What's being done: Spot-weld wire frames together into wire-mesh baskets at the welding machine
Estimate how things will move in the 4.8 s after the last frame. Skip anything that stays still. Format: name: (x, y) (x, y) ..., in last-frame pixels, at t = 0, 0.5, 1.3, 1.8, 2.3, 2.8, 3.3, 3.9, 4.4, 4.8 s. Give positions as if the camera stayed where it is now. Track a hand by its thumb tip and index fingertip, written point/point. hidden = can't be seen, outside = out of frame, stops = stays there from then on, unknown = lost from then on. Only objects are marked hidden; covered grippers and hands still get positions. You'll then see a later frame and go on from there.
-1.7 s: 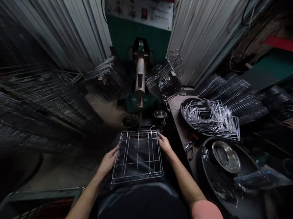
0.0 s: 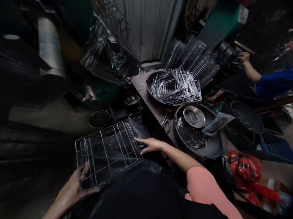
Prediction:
wire-mesh basket: (109, 156) (111, 153) (105, 166) (106, 170) (51, 142) (76, 131) (74, 133) (74, 131) stops
rectangular wire frame: (109, 157) (111, 155) (102, 167) (103, 171) (44, 141) hidden hidden hidden hidden hidden
left hand: (98, 185)/(90, 163) (75, 143)/(86, 144) (55, 174)/(67, 164) (51, 190)/(63, 173) (38, 169)/outside (90, 134)/(85, 114) (88, 131)/(84, 112) (82, 131)/(82, 110) (81, 124)/(79, 104) (81, 122)/(79, 102)
right hand: (142, 156)/(135, 139) (135, 122)/(135, 120) (134, 143)/(133, 140) (138, 138)/(138, 137) (142, 131)/(142, 129) (101, 123)/(100, 123) (94, 130)/(88, 126) (93, 127)/(87, 127) (92, 119)/(88, 120) (95, 118)/(88, 118)

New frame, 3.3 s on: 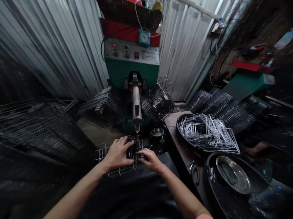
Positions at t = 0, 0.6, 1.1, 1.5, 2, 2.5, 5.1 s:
wire-mesh basket: (121, 158) (120, 155) (121, 154) (120, 153) (122, 150) (125, 148) hidden
left hand: (131, 159)/(133, 141) (128, 158)/(132, 139) (129, 151)/(132, 134) (130, 150)/(133, 133) (131, 142)/(132, 128) (133, 135)/(131, 124) unknown
right hand: (138, 160)/(135, 155) (136, 157)/(132, 156) (137, 149)/(135, 149) (139, 149)/(135, 147) (138, 142)/(136, 138) (166, 168)/(164, 166) (214, 182)/(215, 183)

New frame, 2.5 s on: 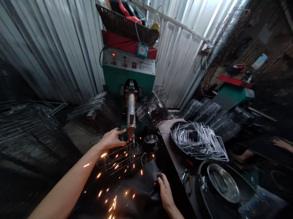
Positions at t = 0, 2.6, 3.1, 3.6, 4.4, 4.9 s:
wire-mesh basket: (117, 155) hidden hidden (138, 160) (134, 161) (133, 156)
short metal wire pieces: hidden (206, 186) (205, 187) (209, 186) (133, 163) (131, 161)
right hand: (158, 176)/(156, 174) (206, 190)/(207, 191) (209, 197)/(207, 194) (207, 191)/(204, 183) (135, 171)/(132, 168) (135, 163)/(132, 163)

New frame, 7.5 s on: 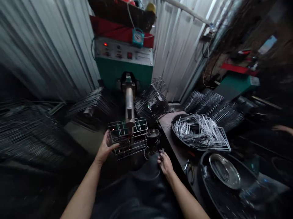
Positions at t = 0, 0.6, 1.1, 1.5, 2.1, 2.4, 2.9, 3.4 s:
wire-mesh basket: (129, 138) (123, 151) (115, 166) (110, 164) (110, 157) (111, 158) (111, 156) (113, 152)
short metal wire pieces: (162, 152) (163, 169) (139, 158) (132, 160) (131, 154) (131, 151) (131, 150) (133, 143)
right hand: (160, 154)/(160, 152) (163, 171)/(160, 170) (138, 159)/(139, 158) (132, 166)/(129, 160) (130, 156)/(127, 155) (130, 154)/(127, 153) (131, 152)/(128, 150) (132, 146)/(132, 140)

